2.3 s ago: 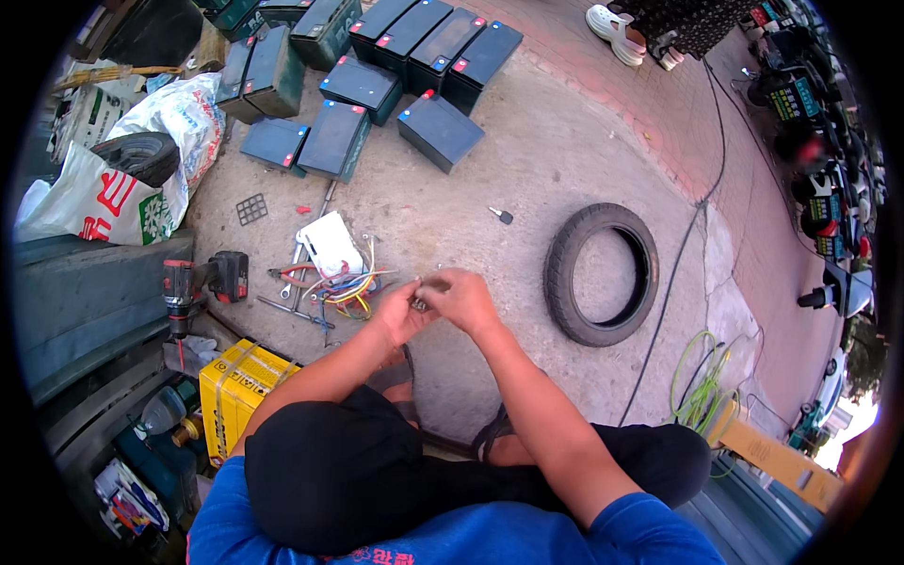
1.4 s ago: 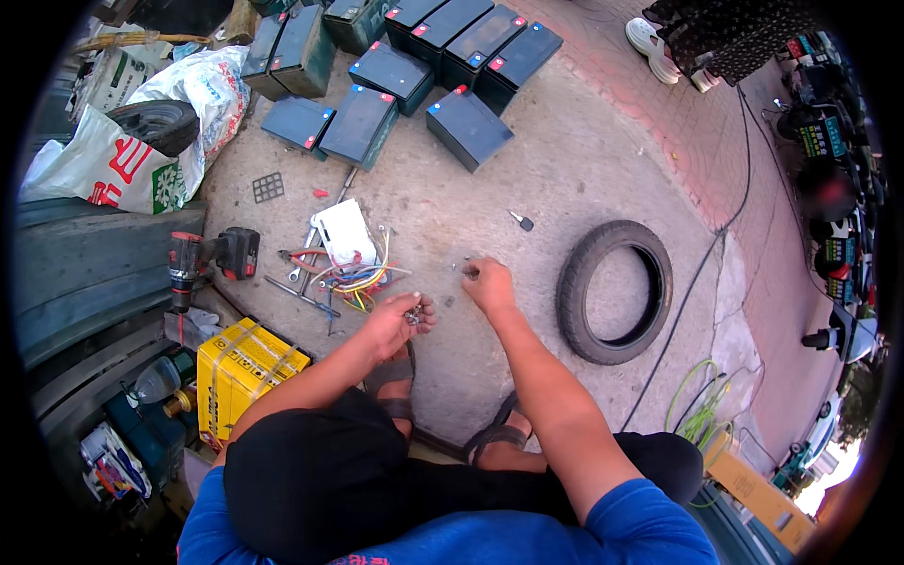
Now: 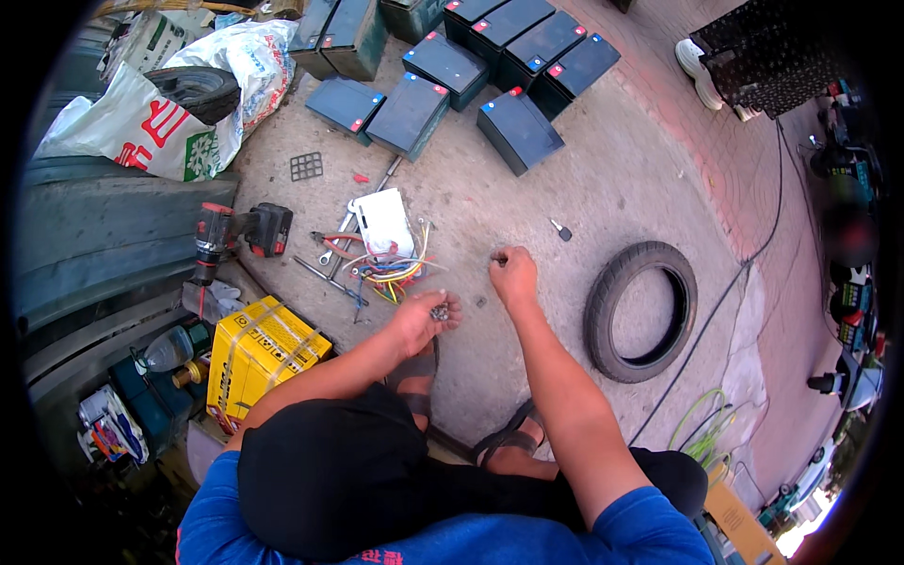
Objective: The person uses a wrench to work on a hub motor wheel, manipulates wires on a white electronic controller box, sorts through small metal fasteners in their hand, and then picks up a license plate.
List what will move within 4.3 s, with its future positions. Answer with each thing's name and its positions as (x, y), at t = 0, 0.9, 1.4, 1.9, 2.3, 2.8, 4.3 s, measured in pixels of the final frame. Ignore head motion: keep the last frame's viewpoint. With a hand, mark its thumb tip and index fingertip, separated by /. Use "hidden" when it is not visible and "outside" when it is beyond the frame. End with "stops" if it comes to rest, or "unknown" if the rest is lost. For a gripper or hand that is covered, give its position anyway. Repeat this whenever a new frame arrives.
handful of small metal fasteners: (439, 312) (445, 306) (501, 307) (550, 308) (554, 318) (537, 291) hidden
left hand: (443, 291)/(455, 299) (440, 277)/(458, 281) (501, 293)/(509, 272) (344, 160)/(335, 144) (348, 144)/(345, 139) (348, 143)/(341, 141) (486, 290)/(496, 270)
right hand: (497, 261)/(495, 256) (453, 281)/(459, 278) (521, 233)/(498, 224) (563, 286)/(553, 285) (568, 298)/(557, 298) (545, 271)/(535, 272) (502, 247)/(482, 248)

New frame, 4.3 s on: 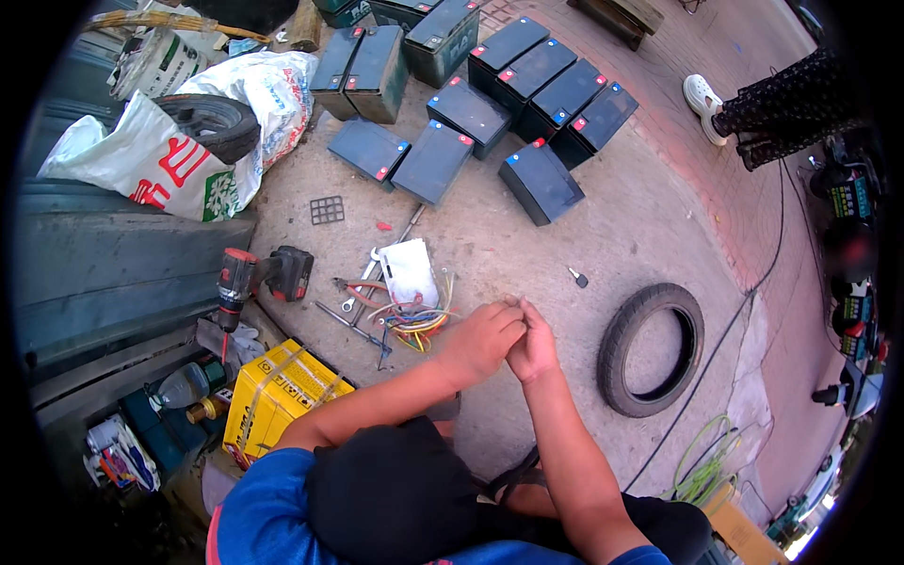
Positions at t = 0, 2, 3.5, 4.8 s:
handful of small metal fasteners: hidden hidden (450, 370) (402, 399)
left hand: (512, 341)/(522, 323) (472, 296)/(492, 295) (447, 339)/(461, 352) (412, 364)/(406, 389)
right hand: (525, 298)/(506, 299) (480, 321)/(473, 316) (490, 341)/(496, 337) (421, 323)/(409, 299)

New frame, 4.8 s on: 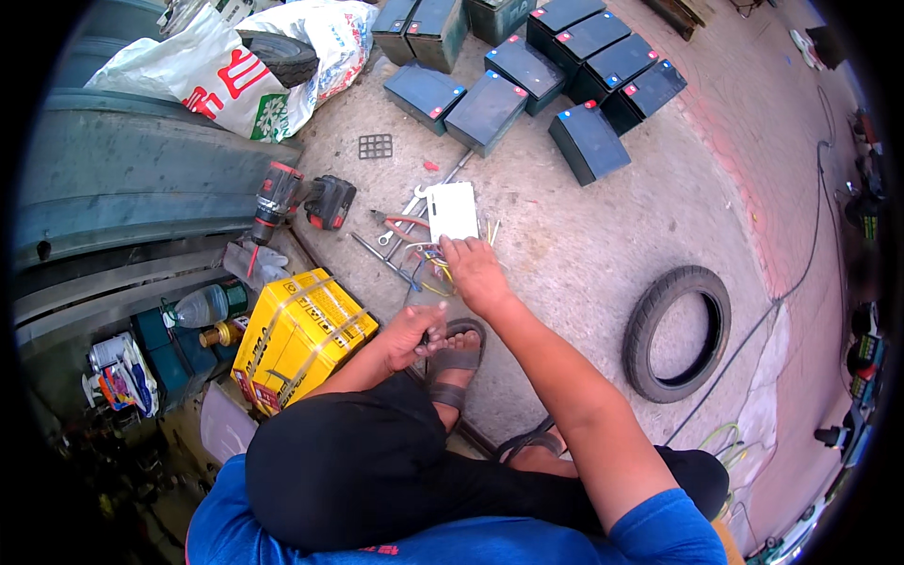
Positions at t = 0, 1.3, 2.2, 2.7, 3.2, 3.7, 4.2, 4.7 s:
white license plate: (452, 215) (515, 230) (521, 250) (526, 250) (529, 246) stops
bundle of colored wires: (441, 263) (556, 257) (561, 279) (560, 281) (564, 280) (573, 275) (582, 265) (609, 246)
left hand: (443, 301)/(432, 328) (458, 265)/(456, 260) (526, 305)/(517, 308) (530, 309)/(524, 309) (533, 297)/(529, 299) (531, 285)/(530, 280) (502, 236)/(491, 242) (506, 246)/(500, 248)
right hand: (456, 266)/(447, 240) (542, 275)/(545, 264) (536, 297)/(533, 282) (536, 298)/(536, 282) (540, 294)/(538, 282) (549, 288)/(549, 273) (559, 279)/(561, 267) (587, 264)/(588, 251)

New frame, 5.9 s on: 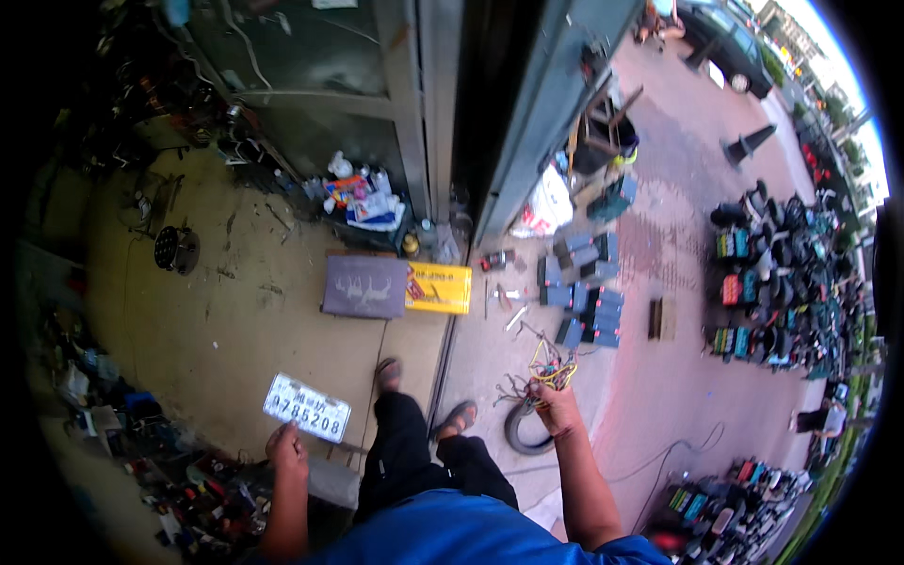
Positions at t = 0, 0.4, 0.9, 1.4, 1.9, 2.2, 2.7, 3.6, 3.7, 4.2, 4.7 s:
white license plate: (307, 408) (222, 426) (155, 371) (127, 307) (158, 211) (146, 221) (127, 228) (107, 215) (106, 212) (123, 166) (159, 127)
bundle of colored wires: (548, 374) (461, 317) (350, 287) (249, 236) (273, 293) (266, 319) (242, 295) (201, 192) (214, 174) (232, 143) (232, 143)
left hand: (290, 423)/(290, 427) (216, 442)/(218, 450) (151, 389)/(152, 397) (126, 334)/(125, 331) (144, 227)/(144, 226) (133, 245)/(133, 242) (117, 237)/(115, 241) (99, 223)/(97, 229) (97, 219)/(96, 223) (114, 173)/(111, 178) (139, 131)/(138, 133)
right hand: (535, 386)/(537, 374) (378, 349)/(385, 331) (244, 296)/(251, 280) (176, 226)/(180, 220) (176, 275)/(189, 269) (180, 307)/(189, 303) (159, 268)/(166, 265) (149, 166)/(153, 166) (162, 152)/(167, 153) (157, 148)/(158, 155) (156, 135)/(159, 136)

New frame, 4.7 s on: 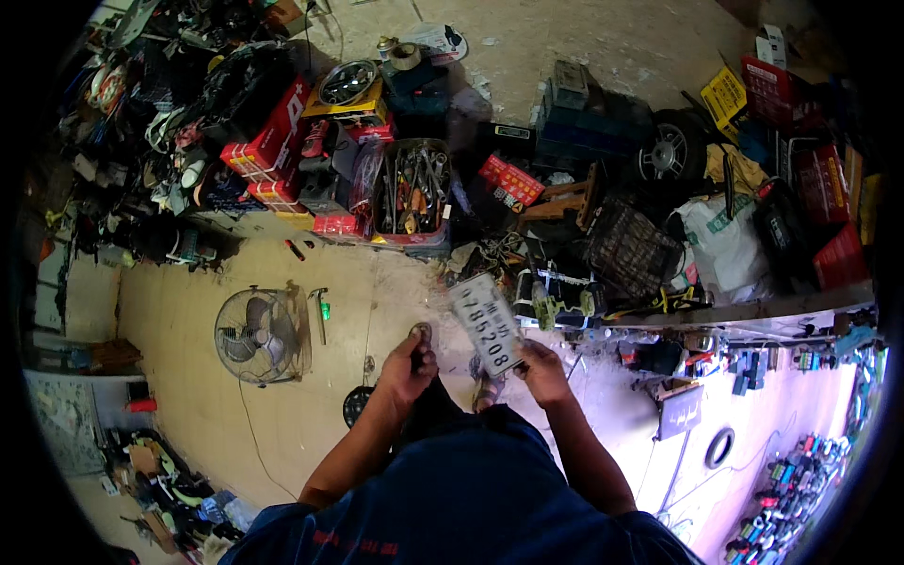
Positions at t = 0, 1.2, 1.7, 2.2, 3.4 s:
white license plate: (487, 323) (506, 309) (562, 318) (779, 513) hidden
left hand: (418, 332)/(422, 339) (383, 236)/(403, 223) (382, 244)/(398, 244) (533, 263)/(543, 266) (536, 266)/(547, 262)
right hand: (517, 354)/(512, 349) (510, 346)/(508, 339) (543, 361)/(552, 354) (754, 525)/(755, 519) outside/(755, 558)

